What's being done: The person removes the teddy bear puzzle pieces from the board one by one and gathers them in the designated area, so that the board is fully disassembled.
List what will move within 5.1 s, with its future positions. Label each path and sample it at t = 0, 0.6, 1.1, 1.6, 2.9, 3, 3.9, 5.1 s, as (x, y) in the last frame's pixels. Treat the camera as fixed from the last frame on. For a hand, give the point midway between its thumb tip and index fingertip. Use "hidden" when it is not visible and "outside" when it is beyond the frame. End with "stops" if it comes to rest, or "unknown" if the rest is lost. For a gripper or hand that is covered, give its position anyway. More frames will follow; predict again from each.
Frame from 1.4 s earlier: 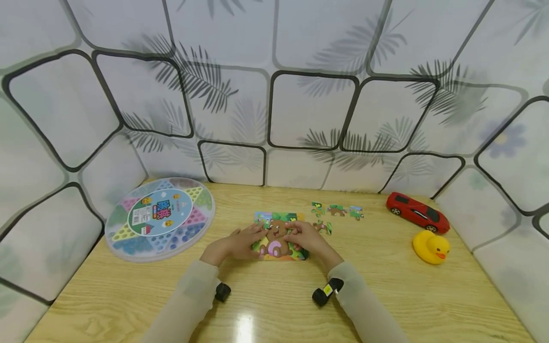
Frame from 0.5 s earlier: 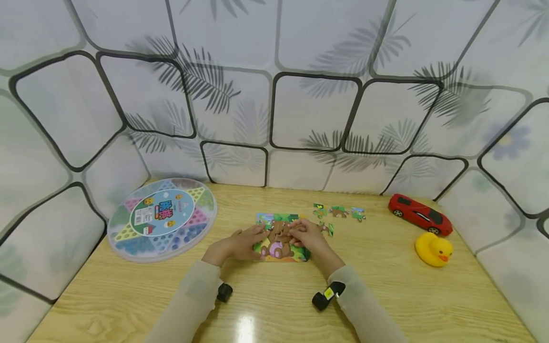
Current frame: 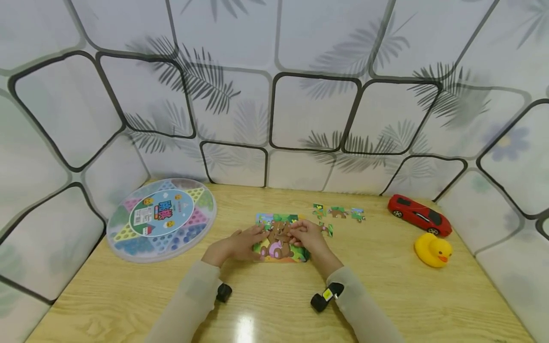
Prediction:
brown bear-face puzzle piece: (281, 231) (285, 231) (300, 227) (331, 223) (344, 230) stops
right hand: (290, 230) (294, 227) (310, 223) (335, 220) (350, 223) (351, 222) (338, 222) (279, 235)

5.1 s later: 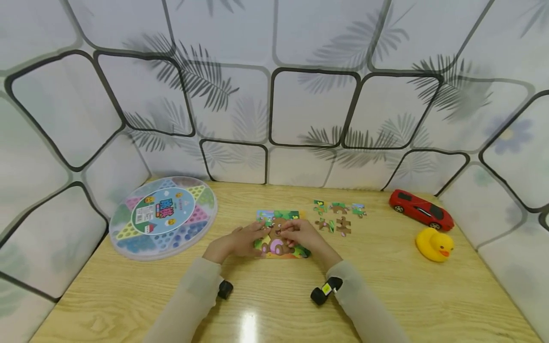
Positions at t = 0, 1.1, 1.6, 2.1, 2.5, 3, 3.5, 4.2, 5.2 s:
bear-arm puzzle piece with green edge: (268, 230) (266, 230) (266, 230) (268, 229) (268, 229) (281, 228) (318, 223) (361, 224) (362, 228)
right hand: (279, 232) (276, 234) (277, 232) (276, 230) (278, 229) (289, 226) (327, 221) (368, 220) (372, 225)

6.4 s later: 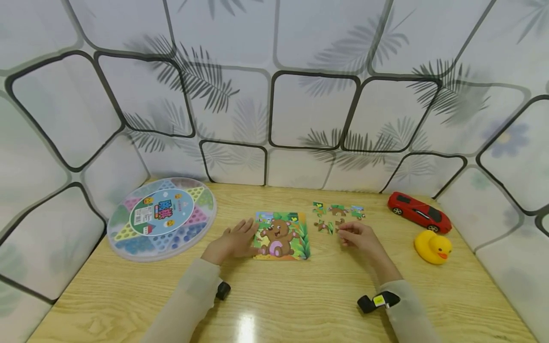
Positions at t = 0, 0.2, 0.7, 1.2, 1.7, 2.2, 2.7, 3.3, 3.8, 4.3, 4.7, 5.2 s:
green leafy corner puzzle piece: (301, 250) (301, 250) (301, 250) (299, 249) (298, 249) (298, 249) (297, 249) (297, 249) (298, 249) (299, 249) (302, 248) (324, 246)
right hand: (339, 230) (328, 233) (305, 244) (300, 246) (300, 247) (300, 248) (300, 247) (299, 247) (301, 244) (303, 242) (309, 241) (328, 240)

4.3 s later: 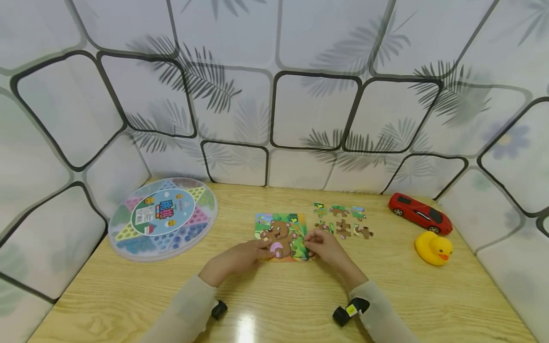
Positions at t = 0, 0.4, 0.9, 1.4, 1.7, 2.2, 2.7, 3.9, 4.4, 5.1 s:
green leafy corner puzzle piece: (300, 250) (303, 249) (325, 247) stops
right hand: (304, 243) (310, 241) (329, 241) (332, 243) (334, 242) (330, 241) (310, 242) (287, 251) stops

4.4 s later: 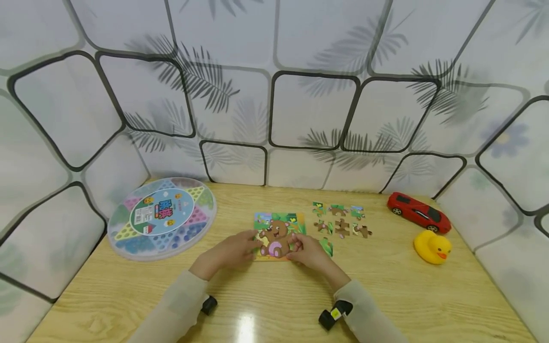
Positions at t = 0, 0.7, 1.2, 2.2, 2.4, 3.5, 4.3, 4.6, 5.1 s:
pink and brown bear-belly puzzle piece: (280, 251) (281, 250) (281, 250) (281, 249) (281, 248) (283, 247) (308, 243) (325, 243) (343, 246)
right hand: (286, 249) (285, 247) (285, 247) (286, 246) (287, 244) (289, 240) (316, 237) (332, 237) (351, 240)

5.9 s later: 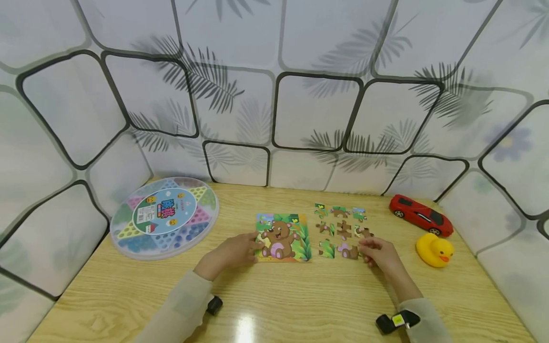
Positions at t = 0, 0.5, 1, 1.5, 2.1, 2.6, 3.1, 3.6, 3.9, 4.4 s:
right hand: (358, 245) (357, 240) (334, 238) (295, 244) (273, 245) stops

